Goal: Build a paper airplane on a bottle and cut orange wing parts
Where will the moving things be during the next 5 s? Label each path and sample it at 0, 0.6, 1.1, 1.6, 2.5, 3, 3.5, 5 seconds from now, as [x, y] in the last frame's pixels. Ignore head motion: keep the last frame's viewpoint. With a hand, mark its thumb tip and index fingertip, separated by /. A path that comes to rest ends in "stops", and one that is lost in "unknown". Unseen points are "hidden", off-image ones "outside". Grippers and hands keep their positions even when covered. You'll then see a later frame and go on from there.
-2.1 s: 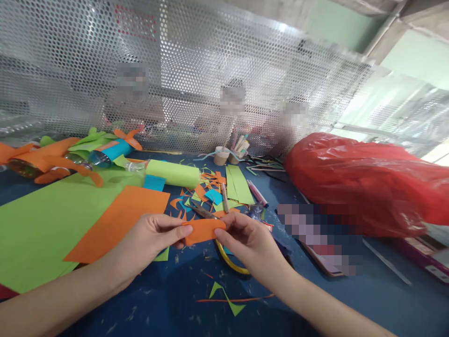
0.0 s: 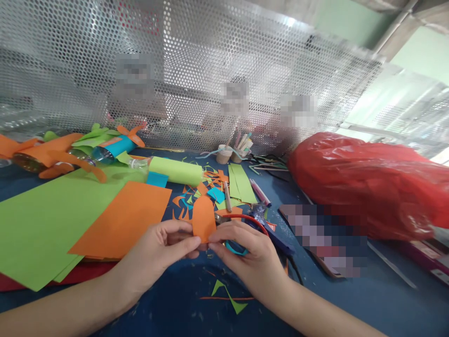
folded orange paper cutout with rounded ends: [203, 220] [205, 222] [207, 225] [202, 219] [201, 223] [201, 224] [200, 224] [207, 251]
left hand: [206, 240]/[197, 230] [207, 246]/[204, 241] [205, 244]/[203, 246] [200, 233]/[188, 213] [199, 235]/[188, 213] [198, 235]/[190, 209] [197, 237]/[193, 225] [199, 263]/[200, 257]
right hand: [212, 241]/[208, 245] [214, 245]/[213, 248] [214, 243]/[227, 236] [211, 243]/[215, 231] [212, 243]/[213, 231] [211, 242]/[208, 221] [209, 243]/[212, 224] [215, 262]/[206, 261]

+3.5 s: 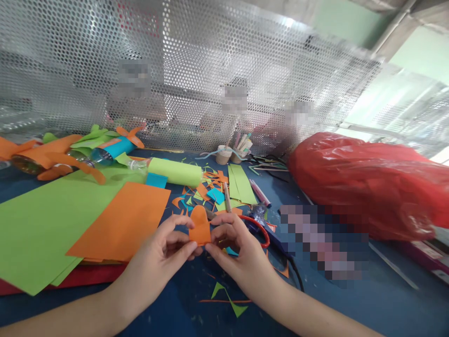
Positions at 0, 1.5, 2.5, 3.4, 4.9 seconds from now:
folded orange paper cutout with rounded ends: [199, 227] [202, 256] [204, 235] [182, 206] [176, 206]
scissors with red and yellow handles: [224, 224] [224, 224] [224, 224] [222, 231] [215, 237]
left hand: [197, 239]/[192, 226] [198, 266]/[200, 260] [200, 251]/[199, 243] [173, 211]/[169, 216] [189, 227]/[190, 213]
right hand: [209, 245]/[211, 226] [214, 264]/[205, 263] [204, 252]/[210, 244] [227, 246]/[226, 223] [221, 259]/[214, 245]

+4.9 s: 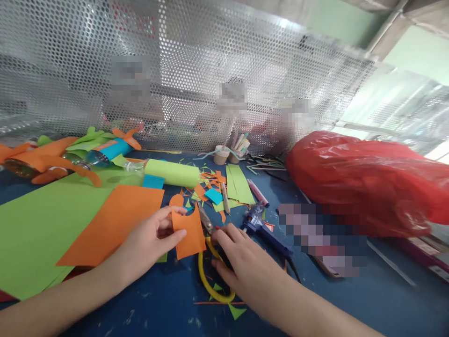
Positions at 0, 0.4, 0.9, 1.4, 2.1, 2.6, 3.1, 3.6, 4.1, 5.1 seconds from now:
small orange paper offcut: [188, 233] [192, 260] [195, 261] [192, 271] [186, 264] stops
scissors with red and yellow handles: [213, 238] [221, 226] stops
beige pen: [225, 198] [225, 198] [226, 194] [223, 194] [205, 284] [204, 279] [199, 255] [197, 255] [196, 256] [203, 250]
left hand: [186, 228]/[187, 215] [188, 251]/[196, 257] [185, 270]/[198, 271] [187, 286]/[198, 264] [190, 293]/[195, 300] [190, 290]/[193, 288] [187, 323]/[201, 294] [186, 321]/[198, 292] outside/[200, 291] [193, 332]/[199, 290]
right hand: [219, 260]/[211, 246] [224, 240]/[219, 234] [223, 208]/[224, 197] [228, 192]/[218, 191] [185, 296]/[199, 284] [194, 279]/[205, 282] [198, 253]/[206, 256] [198, 257]/[205, 262] [197, 256]/[204, 261] [204, 250]/[212, 255]

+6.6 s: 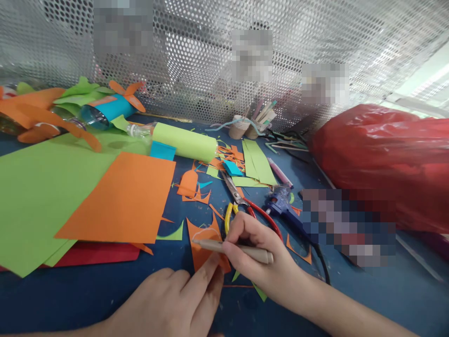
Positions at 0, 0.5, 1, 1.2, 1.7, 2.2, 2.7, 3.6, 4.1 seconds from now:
beige pen: [234, 250] [231, 253] [235, 247] [237, 247] [243, 241] [255, 241] [265, 238] [251, 248] [233, 240]
left hand: [217, 324]/[221, 271] [220, 322]/[222, 270] [218, 321]/[222, 269] [217, 320]/[223, 269] [215, 321]/[220, 271] [213, 322]/[220, 270] [214, 316]/[221, 272] [197, 248]/[209, 224] [199, 248]/[208, 228]
right hand: [222, 244]/[235, 250] [221, 247]/[232, 251] [223, 240]/[234, 247] [226, 240]/[235, 246] [232, 233]/[244, 238] [241, 232]/[255, 237] [251, 223]/[265, 234] [243, 230]/[259, 245] [230, 223]/[242, 234]

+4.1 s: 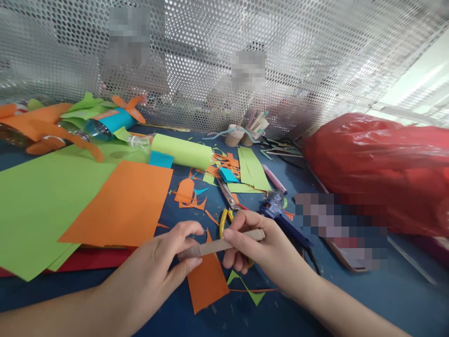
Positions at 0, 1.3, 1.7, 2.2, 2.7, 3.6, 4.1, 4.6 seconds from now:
small orange paper offcut: [206, 279] [203, 270] [199, 262] [196, 224] [196, 192] [200, 197] stops
scissors with red and yellow handles: [234, 208] [234, 208] [235, 209] [235, 211] [244, 216] [240, 231] stops
beige pen: [226, 244] [240, 188] stops
left hand: [194, 252]/[202, 233] [196, 255]/[197, 232] [191, 250]/[195, 246] [190, 210]/[188, 192] [205, 172]/[202, 172] [198, 180]/[190, 188] [204, 183]/[198, 188] [202, 175]/[192, 186]
right hand: [220, 227]/[233, 237] [235, 233]/[235, 218] [242, 230]/[238, 216] [248, 238]/[242, 208] [263, 240]/[227, 247] [260, 304]/[220, 247] [257, 293]/[226, 253] [261, 287]/[232, 261]

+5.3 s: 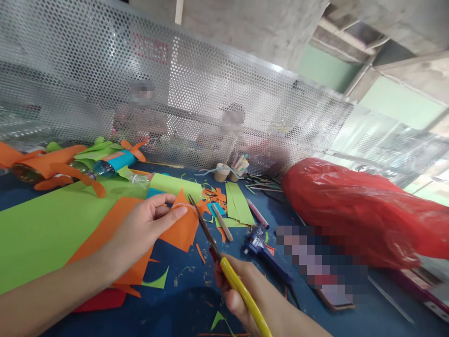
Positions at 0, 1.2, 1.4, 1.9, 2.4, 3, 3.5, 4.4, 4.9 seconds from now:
small orange paper offcut: [180, 224] [176, 214] [176, 214] [174, 210] [180, 217] [182, 223] [182, 223] [178, 217] [176, 212]
left hand: [189, 209]/[185, 206] [184, 203]/[176, 195] [184, 203]/[176, 195] [181, 198]/[180, 198] [188, 208]/[185, 208] [193, 214]/[188, 218] [192, 214]/[189, 218] [188, 209]/[183, 201] [185, 204]/[179, 196]
right hand: [226, 296]/[222, 296] [220, 283]/[226, 291] [221, 284]/[226, 291] [223, 279]/[225, 291] [233, 290]/[219, 295] [230, 290]/[224, 295] [230, 288]/[225, 295] [226, 284]/[231, 290] [226, 286]/[226, 288]

